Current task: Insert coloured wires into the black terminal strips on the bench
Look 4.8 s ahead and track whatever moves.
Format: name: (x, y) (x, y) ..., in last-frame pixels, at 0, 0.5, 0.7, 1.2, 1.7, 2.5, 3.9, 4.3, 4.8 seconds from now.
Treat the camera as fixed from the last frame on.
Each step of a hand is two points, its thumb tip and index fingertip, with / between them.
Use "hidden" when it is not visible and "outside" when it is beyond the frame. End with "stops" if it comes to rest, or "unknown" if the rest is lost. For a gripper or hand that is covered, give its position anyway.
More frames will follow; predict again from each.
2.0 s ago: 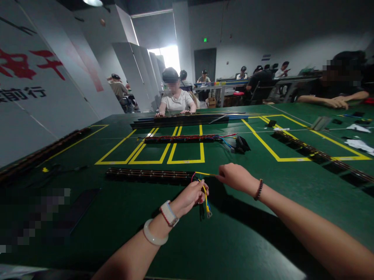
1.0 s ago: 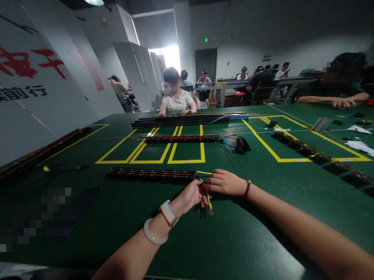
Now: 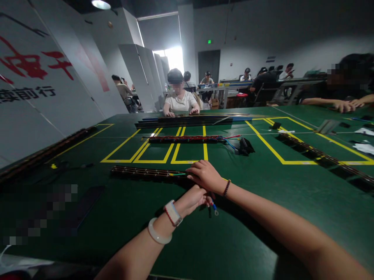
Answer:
left hand: (212, 190)/(214, 194) (209, 187)/(207, 196) (207, 190)/(203, 194) (200, 178)/(198, 174) (201, 178)/(202, 171) (203, 186)/(204, 189) (207, 178)/(207, 188) (209, 179)/(210, 188) (209, 179)/(210, 188)
right hand: (189, 177)/(189, 173) (212, 178)/(212, 178) (211, 176)/(212, 178) (212, 176)/(212, 178) (212, 176)/(212, 178) (207, 184)/(212, 182) (208, 188)/(209, 188) (212, 188)/(222, 192) (214, 193)/(221, 200)

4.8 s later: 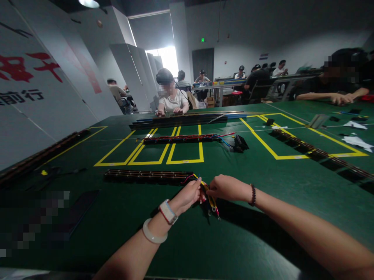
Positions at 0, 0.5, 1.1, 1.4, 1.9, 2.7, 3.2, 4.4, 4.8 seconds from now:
left hand: (203, 178)/(205, 187) (204, 179)/(207, 187) (202, 179)/(206, 184) (200, 180)/(204, 185) (204, 184)/(208, 194) (205, 183)/(207, 188) (202, 188)/(197, 196) (191, 178)/(192, 175) (196, 180)/(199, 173)
right hand: (208, 192)/(216, 198) (213, 170)/(222, 172) (208, 181)/(205, 180) (208, 187)/(202, 187) (182, 176)/(185, 175) (198, 174)/(195, 168) (208, 176)/(208, 176) stops

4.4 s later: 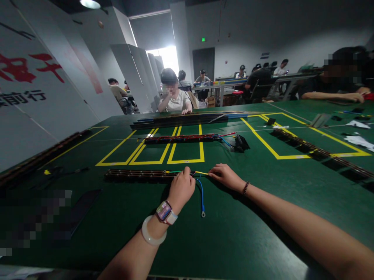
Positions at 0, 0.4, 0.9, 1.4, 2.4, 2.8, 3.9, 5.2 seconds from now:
left hand: (192, 177)/(193, 175) (197, 180)/(200, 173) (203, 183)/(207, 180) (202, 184)/(201, 191) (204, 178)/(208, 187) (203, 178)/(204, 186) (205, 181)/(207, 189) (203, 181)/(208, 188)
right hand: (209, 175)/(209, 176) (209, 176)/(209, 176) (209, 175)/(209, 177) (207, 179)/(208, 178) (202, 186)/(206, 187) (204, 188)/(205, 188) (211, 173)/(221, 177) (201, 180)/(197, 177)

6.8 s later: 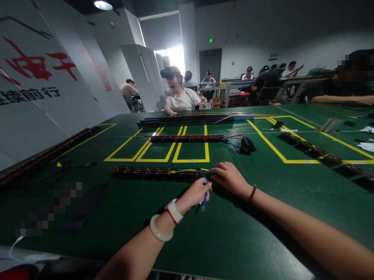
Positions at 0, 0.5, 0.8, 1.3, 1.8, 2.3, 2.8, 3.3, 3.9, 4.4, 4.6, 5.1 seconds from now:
left hand: (212, 183)/(212, 189) (209, 187)/(206, 190) (209, 185)/(205, 188) (199, 174)/(197, 173) (207, 180)/(211, 167) (205, 183)/(207, 185) (208, 183)/(209, 183) (211, 182)/(212, 183) (209, 177)/(211, 186) (210, 178)/(212, 187) (210, 179)/(211, 187) (212, 181)/(215, 189)
right hand: (212, 177)/(210, 173) (215, 176)/(211, 174) (214, 177)/(211, 174) (215, 177)/(211, 175) (214, 177)/(211, 175) (213, 174)/(211, 172) (208, 183)/(213, 181) (209, 180)/(212, 182) (211, 188)/(211, 187) (214, 190)/(222, 195) (217, 187)/(223, 193) (217, 169)/(221, 170)

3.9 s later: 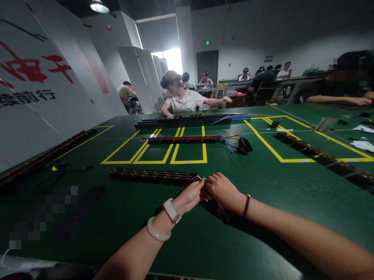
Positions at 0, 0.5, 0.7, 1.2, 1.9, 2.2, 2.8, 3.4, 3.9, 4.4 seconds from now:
left hand: (206, 178)/(208, 187) (207, 178)/(209, 188) (208, 180)/(208, 188) (209, 182)/(212, 189) (204, 182)/(210, 188) (206, 183)/(211, 191) (207, 189)/(210, 192) (209, 184)/(210, 192) (208, 187)/(210, 198) (206, 190)/(210, 194)
right hand: (208, 188)/(208, 188) (211, 190)/(220, 196) (214, 187)/(221, 193) (214, 170)/(218, 170) (211, 187)/(204, 186) (203, 178)/(201, 176) (190, 175)/(194, 175) (206, 177)/(204, 174) (184, 181)/(185, 178) (185, 172)/(189, 173)

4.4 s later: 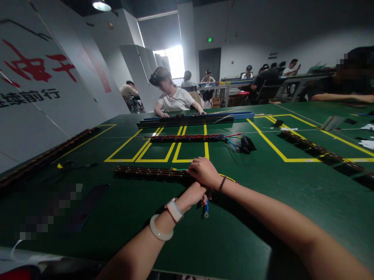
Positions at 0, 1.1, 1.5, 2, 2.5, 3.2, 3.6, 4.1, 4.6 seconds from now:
black terminal strip with coloured wires: (162, 174) (162, 174) (161, 174) (162, 174) (163, 174) (162, 175) (162, 175) (163, 168) (181, 145)
left hand: (208, 189)/(212, 193) (213, 188)/(207, 195) (207, 191)/(205, 194) (200, 173)/(197, 175) (201, 175)/(201, 170) (212, 187)/(219, 183) (217, 200)/(219, 200) (217, 204)/(219, 203) (217, 204)/(219, 203)
right hand: (187, 171)/(191, 172) (212, 178)/(210, 176) (212, 177)/(210, 176) (213, 175)/(211, 174) (213, 176)/(211, 175) (215, 173)/(208, 168) (193, 182)/(194, 171) (196, 167)/(198, 160) (203, 147)/(206, 141)

